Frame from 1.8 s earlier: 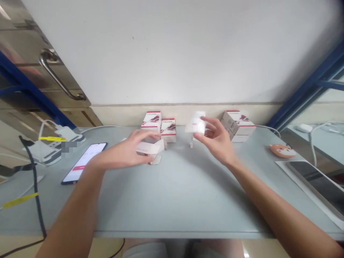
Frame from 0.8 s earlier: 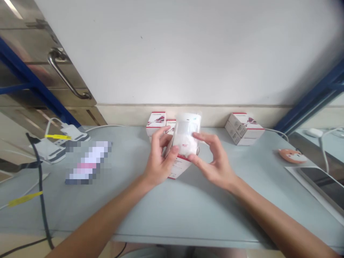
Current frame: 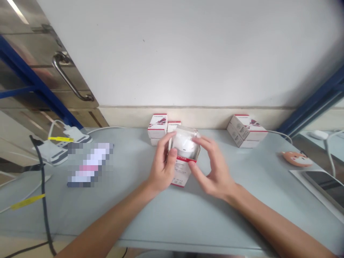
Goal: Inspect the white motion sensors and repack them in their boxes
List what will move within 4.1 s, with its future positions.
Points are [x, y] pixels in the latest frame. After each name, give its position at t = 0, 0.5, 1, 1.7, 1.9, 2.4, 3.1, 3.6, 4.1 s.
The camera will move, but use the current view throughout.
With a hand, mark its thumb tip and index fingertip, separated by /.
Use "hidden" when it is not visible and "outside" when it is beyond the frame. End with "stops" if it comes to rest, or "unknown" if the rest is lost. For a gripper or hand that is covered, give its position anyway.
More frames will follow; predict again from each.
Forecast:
white motion sensor in plastic bag: [185, 144] [192, 162] [183, 148] [188, 154] [191, 154] [188, 153] hidden hidden hidden
white and red sensor box: [182, 168] [191, 172] [184, 154] [188, 156] [190, 156] [189, 154] [180, 156] [183, 157] [187, 159]
small white mounting part: hidden hidden hidden hidden hidden hidden [202, 142] [186, 158] [184, 160]
left hand: [174, 149]/[176, 134] [186, 167]/[190, 155] [181, 156]/[168, 149] [196, 166]/[185, 148] [196, 168]/[186, 148] [194, 164]/[183, 144] [183, 151]/[167, 142] [191, 162]/[177, 153] [192, 166]/[183, 160]
right hand: [192, 163]/[195, 140] [200, 161]/[196, 169] [200, 149]/[198, 147] [199, 153]/[200, 155] [204, 152]/[205, 156] [199, 149]/[197, 135] [206, 146]/[205, 142] [199, 161]/[192, 160] [194, 162]/[192, 162]

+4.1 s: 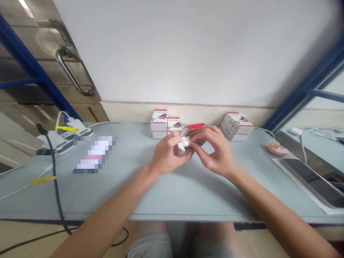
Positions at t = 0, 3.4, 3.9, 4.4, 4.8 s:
white and red sensor box: [188, 143] [178, 143] [177, 143] [183, 144] [183, 146]
left hand: [191, 150]/[184, 142] [179, 139]/[179, 135] [178, 139]/[178, 134] [183, 142]/[176, 127] [184, 142]/[183, 134]

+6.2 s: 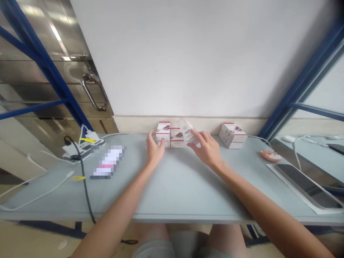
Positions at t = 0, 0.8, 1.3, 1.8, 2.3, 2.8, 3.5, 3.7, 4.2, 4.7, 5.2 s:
white and red sensor box: [189, 133] [179, 130] stops
white and red sensor box: [227, 133] [227, 133] [230, 134] [204, 135] [203, 141] [200, 145] [192, 150] [191, 150] [195, 152] [193, 148] [193, 151]
left hand: [163, 138]/[155, 131] [161, 142]/[161, 139] [161, 142]/[159, 134] [188, 152]/[190, 148] [188, 148]/[185, 152] [186, 147]/[186, 137] [193, 149]/[186, 139] [192, 151]/[185, 135] [195, 155]/[185, 136] [193, 152]/[188, 136] [194, 153]/[192, 137]
right hand: [190, 144]/[190, 132] [203, 135]/[198, 124] [225, 136]/[235, 130] [217, 133]/[210, 131] [214, 133]/[206, 138] [211, 135]/[202, 142] [199, 148]/[194, 138] [198, 147]/[196, 141] [202, 144]/[200, 142] [200, 146]/[196, 137] [202, 141]/[200, 142]

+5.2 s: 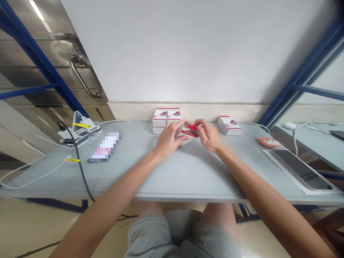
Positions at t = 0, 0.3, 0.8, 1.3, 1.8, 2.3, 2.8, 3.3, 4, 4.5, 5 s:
white and red sensor box: [186, 135] [192, 136] [191, 141] [182, 133] [181, 136] [181, 136] [182, 136] [183, 138] [188, 121] [186, 131] [172, 127]
white motion sensor with antenna: hidden hidden hidden hidden hidden hidden hidden hidden [196, 117] [216, 117] [188, 129]
clear plastic bag: hidden hidden hidden hidden hidden hidden hidden hidden [199, 112] [217, 116] [191, 123]
left hand: [188, 138]/[186, 121] [190, 145]/[198, 134] [190, 146]/[202, 141] [188, 142]/[188, 131] [186, 137]/[173, 125] [187, 139]/[176, 126] [188, 139]/[179, 127] [186, 137]/[179, 122] [187, 135]/[181, 116] [178, 135]/[186, 131] [186, 127]/[188, 128]
right hand: [197, 126]/[195, 127] [205, 116]/[202, 130] [192, 127]/[191, 134] [202, 123]/[198, 123] unknown

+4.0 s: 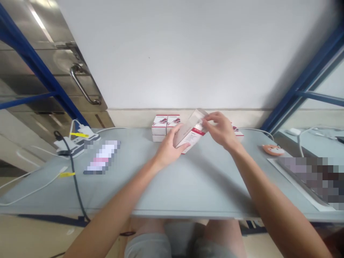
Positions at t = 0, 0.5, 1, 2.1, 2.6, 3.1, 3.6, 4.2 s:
white and red sensor box: [190, 135] [185, 143] [174, 138] stops
white motion sensor with antenna: [198, 126] [218, 125] [189, 139] [186, 149] [185, 147] [189, 154] [186, 156] [184, 156]
clear plastic bag: [200, 121] [219, 124] [192, 133] [202, 136] stops
left hand: [188, 145]/[182, 125] [179, 144]/[187, 140] [187, 138]/[189, 138] [181, 144]/[192, 141] [181, 142]/[192, 140] [189, 143]/[196, 153] [187, 144]/[194, 156] [181, 150]/[193, 149]
right hand: [202, 120]/[203, 124] [223, 123]/[225, 123] [201, 124]/[198, 128] [205, 126]/[202, 128] [194, 131]/[195, 142] [231, 113]/[226, 120] [244, 113]/[238, 119] [240, 114]/[239, 124]

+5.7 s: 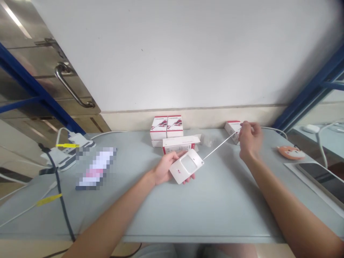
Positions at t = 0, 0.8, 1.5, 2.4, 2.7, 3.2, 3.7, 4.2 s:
white motion sensor with antenna: [186, 166] [185, 158] [183, 148] [178, 146] [181, 150] [185, 156] [189, 150] [198, 151]
clear plastic bag: [210, 141] [210, 141] [210, 141] [207, 132] [206, 132] [206, 138] [195, 132] [204, 141]
left hand: [181, 158]/[195, 157] [178, 149]/[193, 144] [175, 140]/[187, 140] [172, 138]/[184, 139] [174, 141]/[187, 142] [180, 144]/[192, 145] [183, 144]/[186, 143] [197, 161]/[196, 149]
right hand: [242, 122]/[242, 128] [199, 140]/[191, 147] [201, 136]/[198, 137] [219, 132]/[216, 124] [219, 133]/[216, 124] [218, 136]/[213, 126] [201, 141]/[192, 135] [204, 160]/[198, 152]

